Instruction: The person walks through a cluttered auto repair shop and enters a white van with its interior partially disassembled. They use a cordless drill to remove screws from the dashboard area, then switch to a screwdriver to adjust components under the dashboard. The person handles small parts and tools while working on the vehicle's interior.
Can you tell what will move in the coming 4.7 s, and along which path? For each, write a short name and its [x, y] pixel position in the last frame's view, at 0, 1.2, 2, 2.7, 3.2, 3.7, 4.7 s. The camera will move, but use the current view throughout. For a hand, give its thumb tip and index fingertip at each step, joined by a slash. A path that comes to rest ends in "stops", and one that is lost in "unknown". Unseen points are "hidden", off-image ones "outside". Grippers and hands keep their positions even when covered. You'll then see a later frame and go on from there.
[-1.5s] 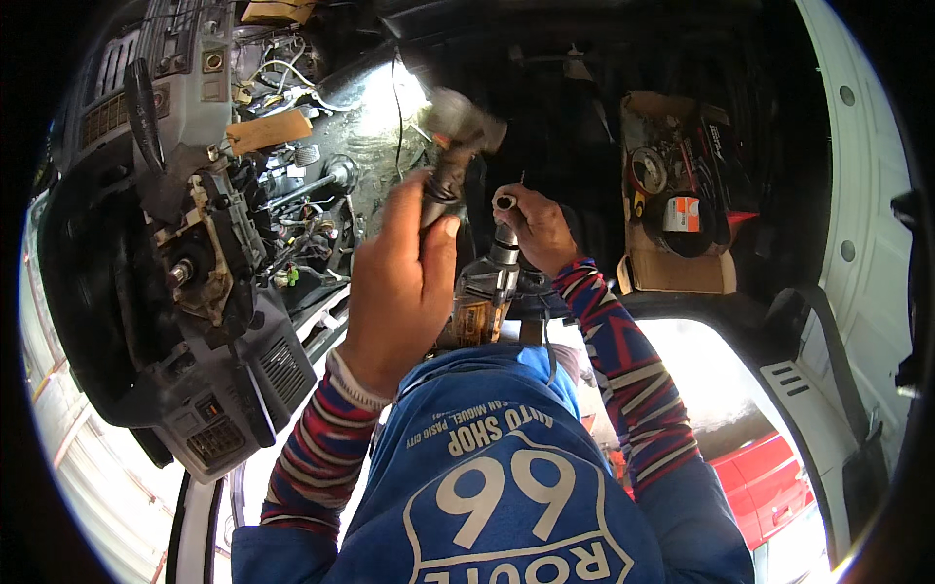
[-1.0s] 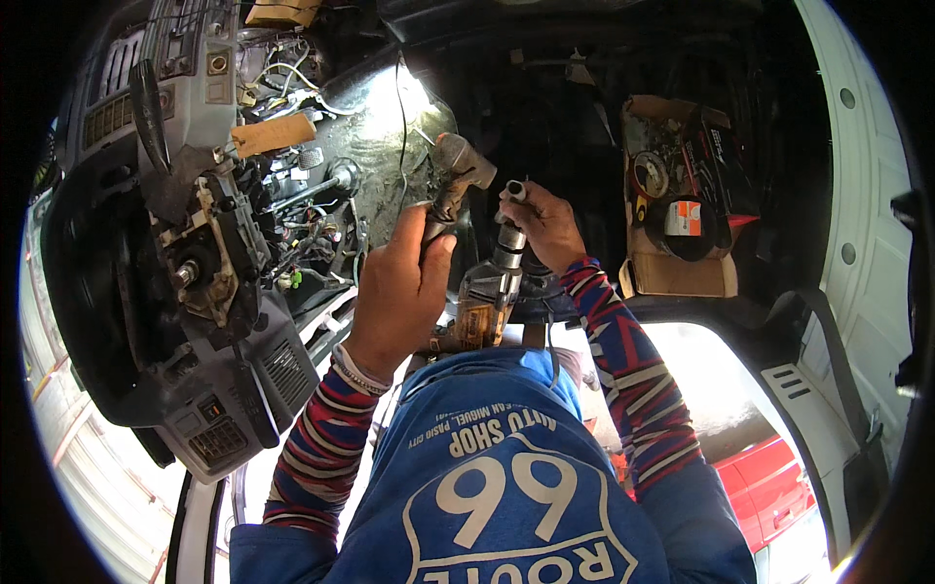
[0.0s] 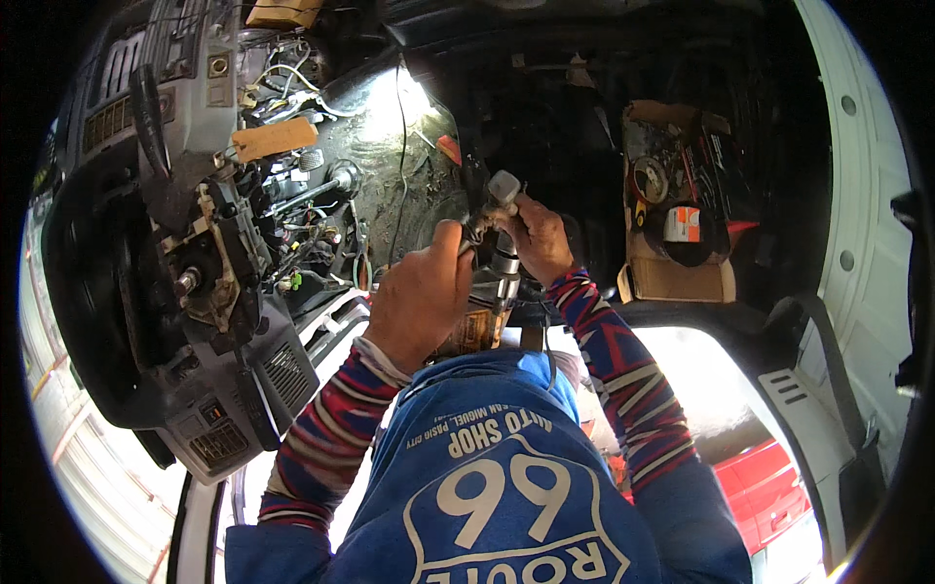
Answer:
hammer with black handle: [479, 226] [506, 264] [658, 369] [669, 305] [640, 284] [659, 316] [659, 316]
yellow electric drill: [485, 310] [485, 310] [487, 303] [493, 291] [471, 302] [489, 403] [428, 490]
left hand: [470, 254]/[459, 228] [486, 299]/[489, 274] [497, 306]/[467, 274] [504, 313]/[462, 274] [470, 320]/[444, 266] [469, 427]/[457, 342] [460, 482]/[434, 459]
right hand: [496, 222]/[502, 206] [490, 256]/[480, 251] [689, 338]/[689, 334] [684, 253]/[706, 252] [667, 250]/[697, 255] [510, 356]/[454, 318] [510, 409]/[400, 395]

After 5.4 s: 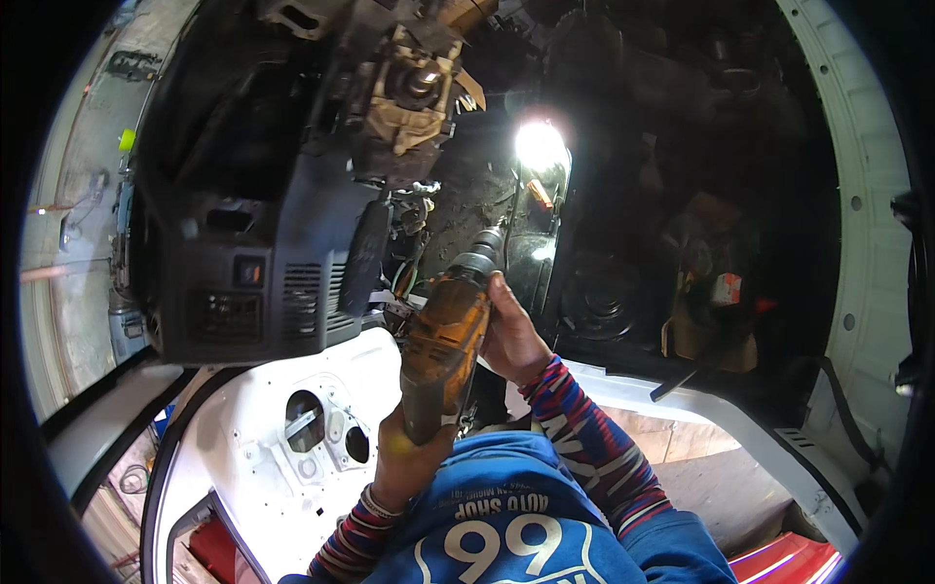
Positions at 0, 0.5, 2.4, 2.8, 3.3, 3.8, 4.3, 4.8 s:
yellow electric drill: [447, 333] [430, 266] [431, 266] [426, 276] [422, 285] [423, 272] [430, 268] [429, 263]
corded work lamp: [539, 142] [539, 142] [525, 105] [553, 103] [558, 121] [543, 174] [544, 173] [534, 171]
left hand: [453, 430]/[444, 407] [441, 327]/[443, 321] [435, 305]/[440, 313] [427, 325]/[433, 326] [425, 343]/[427, 344] [421, 327]/[422, 327] [423, 325]/[426, 321] [429, 318]/[433, 313]
right hand: [500, 274]/[449, 274] [468, 249]/[499, 223] [525, 81]/[520, 73] [563, 85]/[557, 71] [578, 99]/[567, 80] [543, 154]/[545, 147] [549, 162]/[540, 155] [542, 157]/[542, 151]

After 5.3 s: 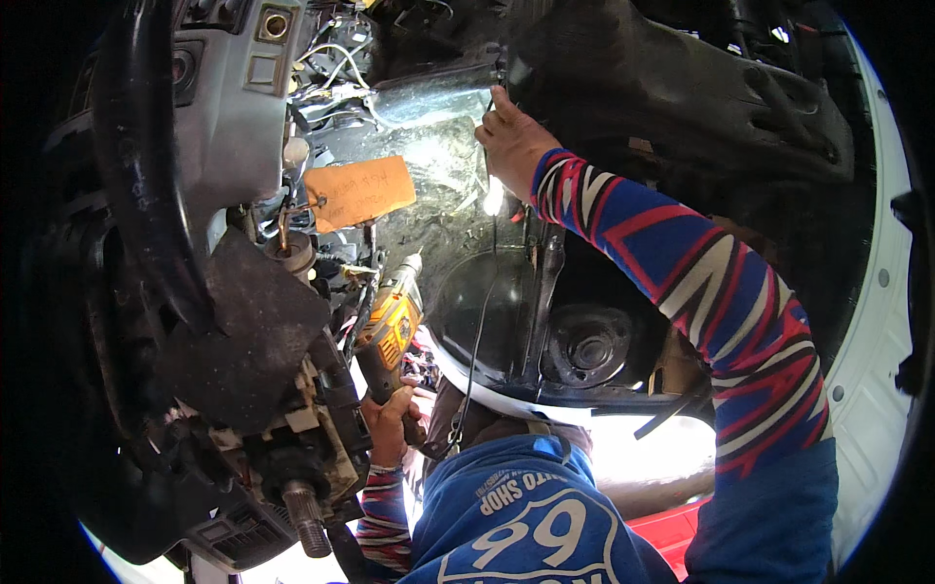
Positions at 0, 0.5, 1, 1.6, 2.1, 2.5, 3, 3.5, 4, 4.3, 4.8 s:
yellow electric drill: [390, 324] [395, 305] [403, 316] [385, 285] [350, 274] [351, 278] [355, 281] [374, 275] [371, 273] [363, 263] [362, 268]
left hand: [406, 388]/[410, 381] [415, 364]/[415, 363] [419, 360]/[416, 363] [401, 349]/[404, 347] [379, 323]/[376, 313] [374, 315]/[372, 312] [373, 324]/[366, 316] [383, 356]/[379, 347] [377, 322]/[378, 318] [381, 304]/[381, 305] [370, 284]/[375, 286]
right hand: [519, 165]/[509, 158] [458, 230]/[460, 212] [352, 279]/[356, 262] [311, 341]/[318, 306] [317, 344]/[319, 318] [375, 245]/[366, 260] [371, 255]/[363, 269] [395, 222]/[384, 230] [379, 219]/[356, 244] [386, 215]/[365, 244] [358, 209]/[368, 231]

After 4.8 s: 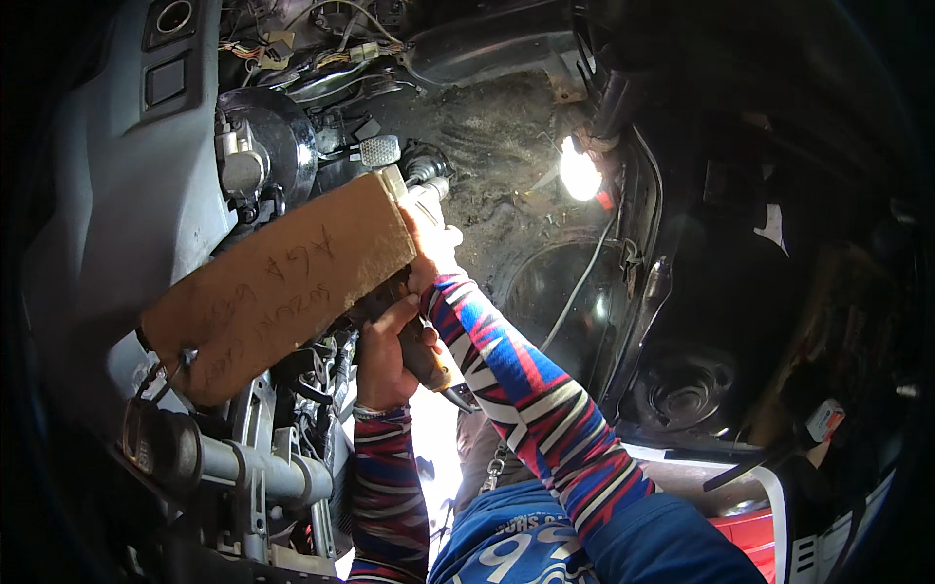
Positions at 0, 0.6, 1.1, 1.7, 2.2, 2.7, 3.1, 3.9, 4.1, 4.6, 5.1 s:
yellow electric drill: [408, 270] [411, 272] [411, 277] [412, 285] [416, 299] [416, 306] [417, 310] [418, 315] [418, 315] [422, 318] [427, 322]
left hand: [412, 298]/[419, 299] [414, 295]/[421, 307] [422, 302]/[427, 313] [420, 291]/[424, 303] [427, 311]/[427, 294] [421, 306]/[427, 293] [421, 310]/[426, 297] [421, 306]/[422, 296] [427, 315]/[420, 299] [422, 304]/[425, 296] [420, 307]/[428, 296]
right hand: [402, 196]/[422, 215] [392, 197]/[415, 197] [394, 199]/[399, 200] [389, 204]/[388, 196] [393, 206]/[391, 202] [401, 201]/[395, 202] [392, 203]/[392, 198] [400, 196]/[404, 196] [396, 195]/[401, 193] stops

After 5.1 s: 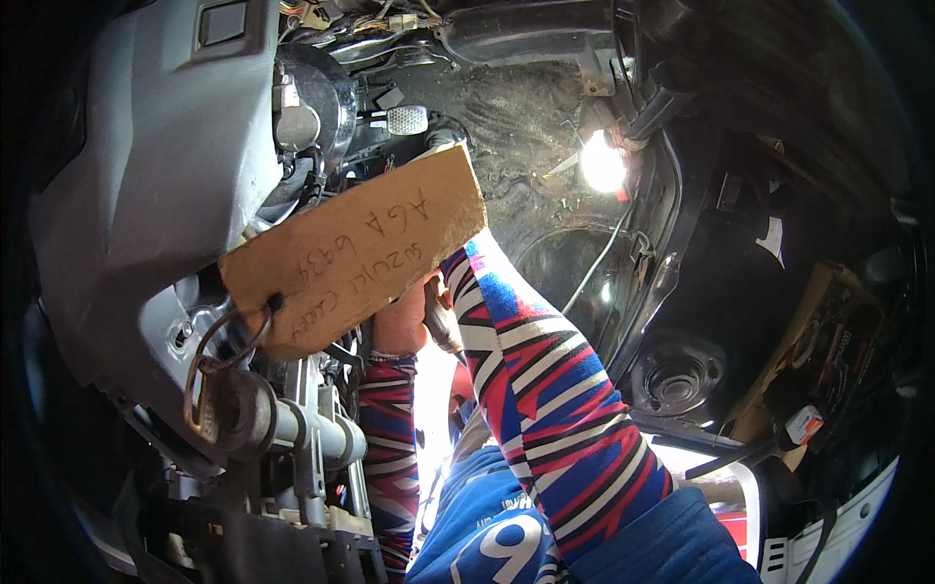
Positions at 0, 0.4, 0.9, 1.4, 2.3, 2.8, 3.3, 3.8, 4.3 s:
yellow electric drill: [437, 292] [436, 292] [449, 296] [452, 288] [421, 262] [474, 285] [517, 216] [548, 199] [549, 182]
left hand: [434, 276]/[442, 266] [435, 282]/[440, 264] [452, 279]/[461, 265] [447, 271]/[453, 273] [462, 297]/[464, 283] [403, 298]/[476, 291] [534, 225]/[494, 229] [579, 206]/[529, 214] [575, 190]/[516, 183]
right hand: [418, 171]/[413, 164] [419, 177]/[413, 163] [476, 225]/[468, 211] [467, 229]/[459, 219] [423, 180]/[434, 175] [495, 267]/[472, 250] [601, 301]/[609, 275] [605, 298]/[636, 251] [603, 293]/[644, 247]

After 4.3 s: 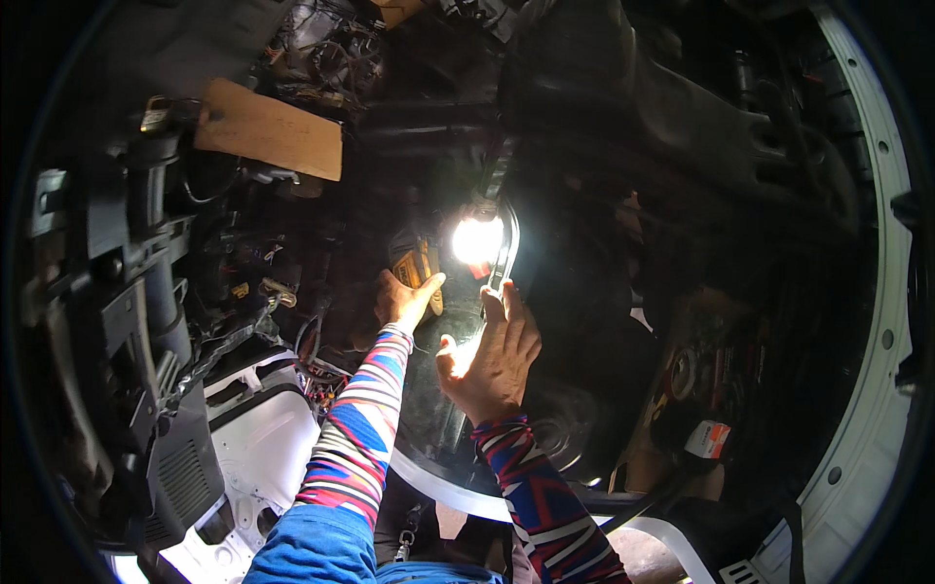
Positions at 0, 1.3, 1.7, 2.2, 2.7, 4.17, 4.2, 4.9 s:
yellow electric drill: [415, 266] [427, 290] stops
corded work lamp: [481, 226] [455, 169] [472, 161] [476, 169] [472, 174] [442, 198] stops
left hand: [439, 277]/[388, 271] [453, 126]/[447, 128] [489, 136]/[484, 114] [489, 150]/[479, 124] [483, 156]/[465, 118] [533, 438]/[534, 422] [532, 438]/[534, 426] [494, 437]/[491, 427]
right hand: [455, 347]/[491, 291] [469, 336]/[491, 290] [467, 335]/[490, 291] [468, 336]/[490, 290] [473, 335]/[495, 290] [703, 331]/[703, 331] [700, 332]/[701, 331] [702, 338]/[702, 341]

